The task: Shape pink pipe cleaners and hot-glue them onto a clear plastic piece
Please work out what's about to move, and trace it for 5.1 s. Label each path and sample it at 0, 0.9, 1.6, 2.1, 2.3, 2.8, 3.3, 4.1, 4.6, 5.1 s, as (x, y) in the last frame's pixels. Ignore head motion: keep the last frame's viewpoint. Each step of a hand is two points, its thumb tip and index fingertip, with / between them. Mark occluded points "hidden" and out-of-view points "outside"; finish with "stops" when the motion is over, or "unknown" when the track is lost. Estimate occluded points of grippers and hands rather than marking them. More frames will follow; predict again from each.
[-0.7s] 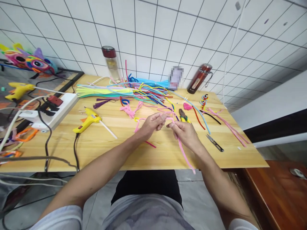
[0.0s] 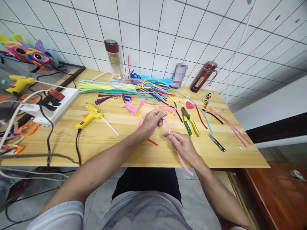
pink pipe cleaner: (173, 142) (176, 141) (175, 131) (175, 137) (174, 138) (176, 137) (176, 137) (174, 132) (179, 135) (226, 120)
left hand: (168, 111)/(165, 116) (173, 119)/(170, 121) (166, 111)/(162, 115) (166, 111)/(162, 115) (164, 109)/(160, 115) (170, 114)/(163, 121) (168, 110)/(164, 118) (164, 109)/(161, 114) (165, 112)/(162, 116) (155, 102)/(149, 109)
right hand: (168, 135)/(164, 138) (176, 115)/(171, 113) (181, 113)/(178, 119) (164, 123)/(163, 129) (164, 124)/(162, 130) (166, 122)/(165, 130) (168, 128)/(164, 132) (184, 146)/(178, 147) (194, 153)/(187, 154) (230, 126)/(231, 130)

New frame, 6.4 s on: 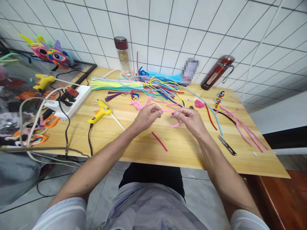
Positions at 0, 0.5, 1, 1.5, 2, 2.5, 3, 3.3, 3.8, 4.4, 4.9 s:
pink pipe cleaner: (170, 112) (183, 115) (181, 112) (182, 107) (183, 107) (184, 106) (200, 114) (203, 119) (207, 107) (187, 111) (187, 114)
left hand: (162, 112)/(161, 114) (174, 118)/(169, 121) (179, 120)/(175, 125) (177, 120)/(175, 123) (173, 116)/(170, 119) (179, 130)/(173, 137) (176, 132)/(171, 139) (180, 138)/(172, 144) (193, 126)/(190, 119) (193, 109)/(192, 116) (191, 111)/(192, 117)
right hand: (174, 113)/(173, 115) (194, 104)/(194, 106) (183, 103)/(179, 113) (184, 99)/(180, 110) (183, 103)/(177, 109) (184, 101)/(180, 108) (220, 90)/(212, 94) (235, 89)/(220, 98) (221, 85)/(204, 93) (199, 86)/(186, 94) (186, 83)/(182, 94)

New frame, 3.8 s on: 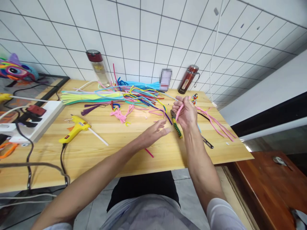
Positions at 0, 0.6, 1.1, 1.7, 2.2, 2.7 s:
pink pipe cleaner: (180, 111) (164, 116) (165, 118) (167, 113) (176, 108) (183, 115)
left hand: (171, 129)/(169, 122) (169, 113)/(170, 120) (168, 115)/(170, 121) (167, 119)/(171, 124) (173, 125)/(176, 131) (172, 133)/(174, 138)
right hand: (187, 91)/(177, 98) (169, 93)/(162, 101) (160, 91)/(159, 100) (167, 84)/(163, 94) (176, 82)/(172, 90) (185, 97)/(184, 101)

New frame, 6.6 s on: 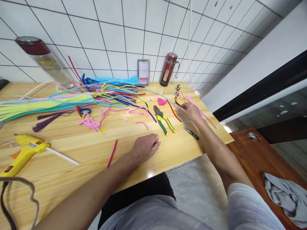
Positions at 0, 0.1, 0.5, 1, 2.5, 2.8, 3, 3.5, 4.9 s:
pink pipe cleaner: (138, 112) (138, 112) (138, 112) (138, 112) (138, 112) (138, 112) (138, 112) (134, 111) (132, 125)
small bright pink piece: (162, 101) (162, 101) (162, 101) (162, 101) (162, 94) (156, 90) stops
black pipe cleaner: (177, 103) (177, 103) (178, 105) hidden hidden hidden hidden (173, 119) (173, 119)
left hand: (157, 143)/(156, 146) (157, 143)/(154, 148) (160, 143)/(155, 149) (161, 145)/(156, 148) (144, 137)/(140, 141) (143, 136)/(139, 141) (134, 128)/(130, 136) (110, 113)/(114, 125) (133, 125)/(137, 131)

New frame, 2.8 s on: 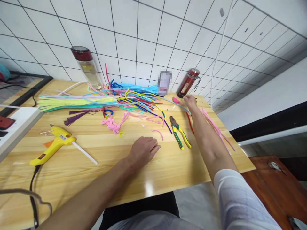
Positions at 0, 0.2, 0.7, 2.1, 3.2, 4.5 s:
pink pipe cleaner: (154, 119) (154, 119) (152, 119) (156, 135) (156, 137) (154, 162)
left hand: (158, 146)/(154, 150) (153, 137)/(148, 144) (134, 119)/(135, 131) (157, 135)/(158, 141) (156, 136)/(157, 138) (147, 127)/(147, 127)

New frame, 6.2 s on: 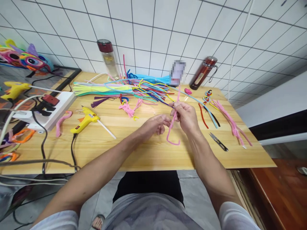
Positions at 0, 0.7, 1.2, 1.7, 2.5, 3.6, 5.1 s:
pink pipe cleaner: (175, 115) (185, 108) (182, 106) (178, 108) (176, 112) (192, 104) (191, 103)
left hand: (167, 114)/(169, 121) (175, 124)/(171, 130) (173, 132)/(178, 132) (173, 123)/(175, 126) (175, 125)/(175, 131) (173, 129)/(174, 134) (172, 130)/(173, 129)
right hand: (174, 101)/(169, 107) (193, 91)/(186, 96) (182, 89)/(179, 97) (179, 93)/(174, 100) (177, 96)/(171, 101) (194, 90)/(188, 95) (193, 92)/(187, 96)

